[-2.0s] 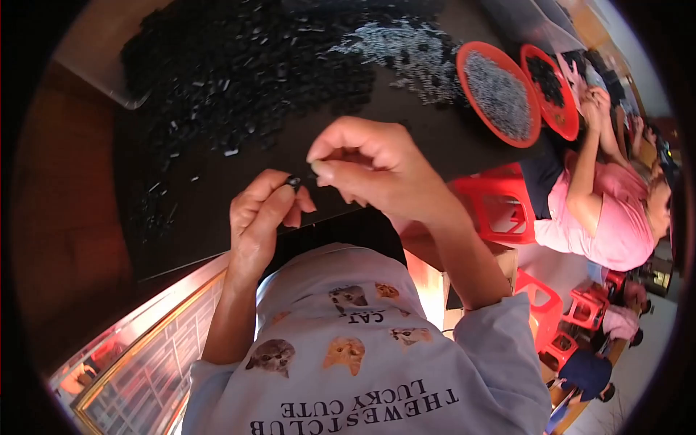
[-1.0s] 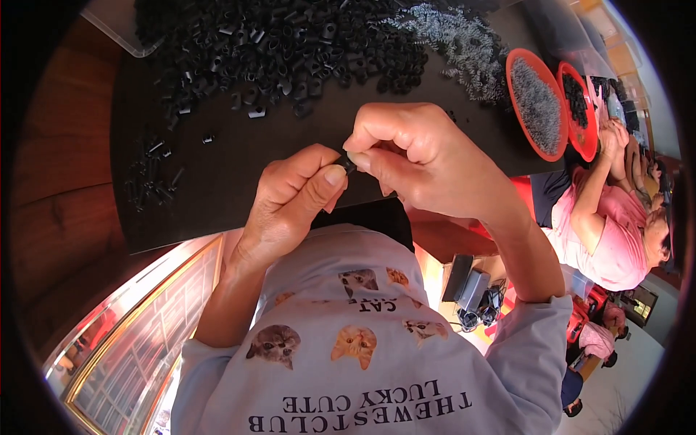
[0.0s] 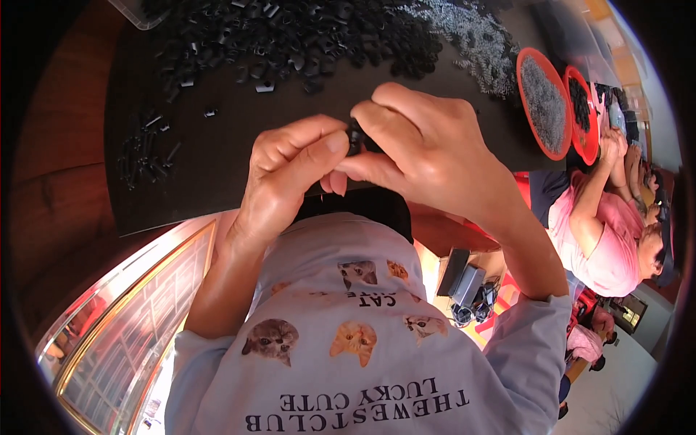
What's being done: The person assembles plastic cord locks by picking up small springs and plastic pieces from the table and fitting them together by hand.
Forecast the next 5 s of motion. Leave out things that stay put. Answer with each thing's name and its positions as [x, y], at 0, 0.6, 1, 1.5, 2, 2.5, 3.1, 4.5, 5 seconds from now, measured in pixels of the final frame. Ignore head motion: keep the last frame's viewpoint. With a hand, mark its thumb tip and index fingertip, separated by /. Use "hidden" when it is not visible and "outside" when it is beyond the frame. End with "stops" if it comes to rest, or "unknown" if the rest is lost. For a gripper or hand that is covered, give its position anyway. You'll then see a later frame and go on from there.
black plastic cord lock body: [355, 137] [401, 76] hidden hidden hidden hidden hidden hidden hidden
black plastic cord lock body: hidden hidden hidden hidden hidden [389, 104] [382, 93] [345, 142] [338, 137]
left hand: [334, 135]/[355, 145] [320, 130]/[342, 138] [334, 135]/[352, 144] [343, 141]/[354, 147] [345, 143]/[356, 152] [346, 144]/[354, 151] [342, 142]/[350, 144] [351, 147]/[348, 143] [323, 137]/[343, 147]
right hand: [352, 159]/[384, 132] [393, 96]/[415, 61] unknown

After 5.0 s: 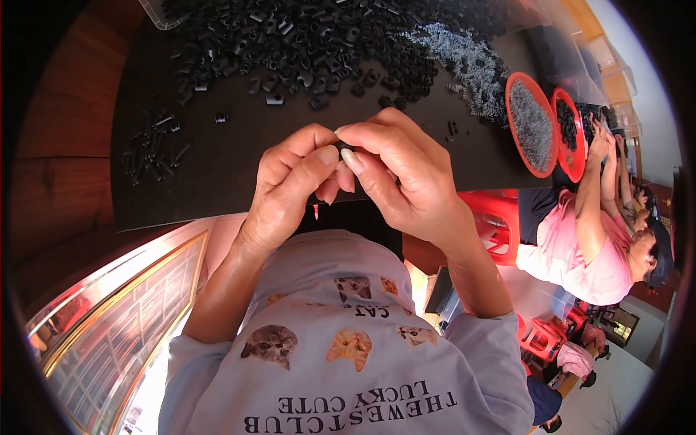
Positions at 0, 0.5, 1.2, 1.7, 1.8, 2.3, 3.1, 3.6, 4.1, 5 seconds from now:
black plastic cord lock body: [341, 149] [340, 153] [343, 156] [344, 155] [345, 155] [347, 154] [349, 157] [350, 157] [352, 155] [357, 155]
small metal spring: hidden hidden hidden hidden hidden hidden hidden hidden [456, 75] [365, 147]
left hand: [327, 149]/[345, 159] [328, 154]/[342, 167] [333, 159]/[346, 169] [334, 158]/[346, 169] [334, 158]/[346, 169] [336, 158]/[349, 168] [341, 158]/[348, 171] [342, 159]/[350, 171] [344, 158]/[351, 169] [348, 159]/[358, 169]
right hand: [352, 158]/[347, 138] [477, 95]/[475, 90] [477, 100]/[479, 99] [466, 93]/[465, 89] [462, 92]/[462, 88] [462, 76]/[463, 72] [458, 82]/[457, 71] [470, 82]/[468, 81] [458, 75]/[458, 71] [372, 140]/[374, 140]

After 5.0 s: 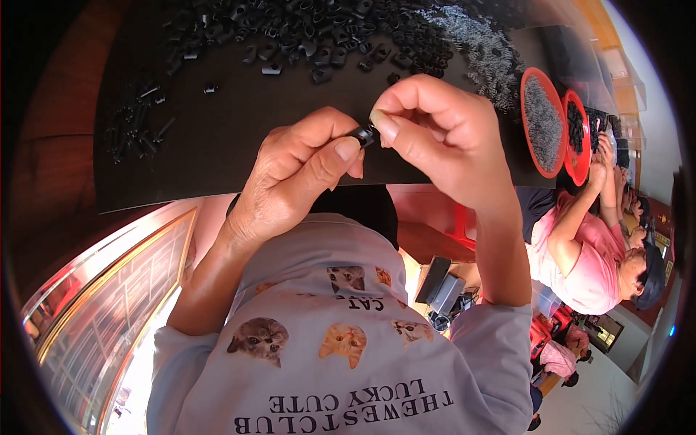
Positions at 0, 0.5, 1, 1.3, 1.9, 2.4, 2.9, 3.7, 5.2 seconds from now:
black plastic cord lock body: [362, 136] [359, 129] [358, 135] [360, 136] [363, 140] [365, 140] [366, 141] [363, 137] [352, 122]
black plastic cord lock plunger: hidden hidden hidden hidden hidden [430, 65] [431, 68] [386, 131] [359, 115]
right hand: [381, 121]/[382, 120] [386, 143]/[371, 104] [483, 88]/[483, 81] [474, 86]/[472, 80] [448, 70]/[439, 57] [436, 70]/[435, 63] [438, 72]/[436, 63] [397, 130]/[383, 113] [374, 111]/[372, 109]

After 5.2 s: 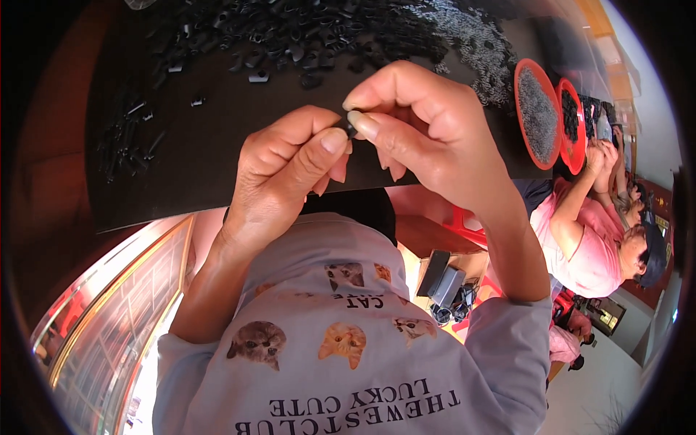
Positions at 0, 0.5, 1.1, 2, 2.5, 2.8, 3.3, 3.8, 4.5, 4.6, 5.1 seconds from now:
black plastic cord lock body: [345, 128] [331, 126] [373, 107] outside hidden hidden hidden hidden hidden hidden hidden
black plastic cord lock body: hidden hidden hidden hidden hidden hidden [363, 56] [351, 104] [335, 141] [330, 143] hidden
left hand: [337, 130]/[348, 147] [317, 127]/[333, 131] [299, 121]/[318, 124] [320, 134]/[336, 142] [330, 140]/[346, 148] [348, 144]/[354, 152] [349, 148]/[353, 153] [323, 119]/[350, 133] [311, 120]/[329, 163] [313, 120]/[327, 167] unknown
right hand: [366, 117]/[364, 114] [331, 159]/[358, 114] [374, 133]/[406, 116] outside unknown

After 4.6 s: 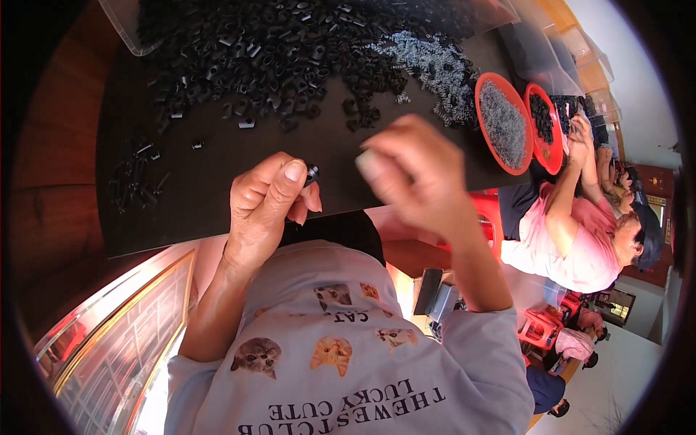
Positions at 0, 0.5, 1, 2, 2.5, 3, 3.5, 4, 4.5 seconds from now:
black plastic cord lock body: [310, 174] hidden hidden hidden [319, 171] [313, 172] [310, 167] [322, 166] [324, 169]
small metal spring: hidden hidden hidden [431, 93] [338, 158] [311, 163] hidden hidden hidden
right hand: [380, 153]/[384, 144] [446, 108]/[447, 103] [437, 96]/[434, 88] [435, 95]/[436, 88] [344, 142]/[338, 142] [313, 157]/[311, 150] [318, 166]/[309, 162] [329, 167]/[324, 155] [335, 97]/[337, 89]

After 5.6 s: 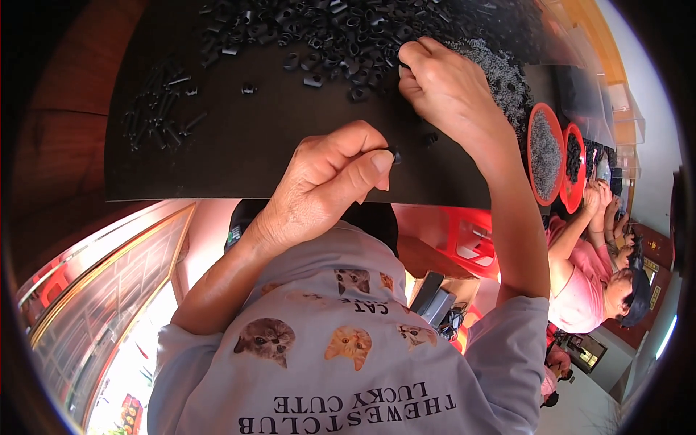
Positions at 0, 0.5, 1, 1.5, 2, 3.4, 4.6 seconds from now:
black plastic cord lock body: [393, 157] [391, 154] [394, 154] [399, 157] [394, 156] [386, 142] [390, 142]
black plastic cord lock plunger: [403, 65] [408, 137] [410, 153] [411, 155] [405, 155] [398, 142] [407, 141]
left hand: [383, 154]/[383, 170] [380, 150]/[387, 161] [378, 149]/[387, 162] [388, 153]/[389, 166] [385, 155]/[386, 167] [374, 140]/[389, 146] [381, 143]/[391, 151]
right hand: [412, 75]/[413, 66] [416, 137]/[414, 128] [419, 153]/[416, 147] [420, 156]/[415, 148] [418, 158]/[412, 148] [410, 146]/[405, 133] [420, 142]/[414, 132]

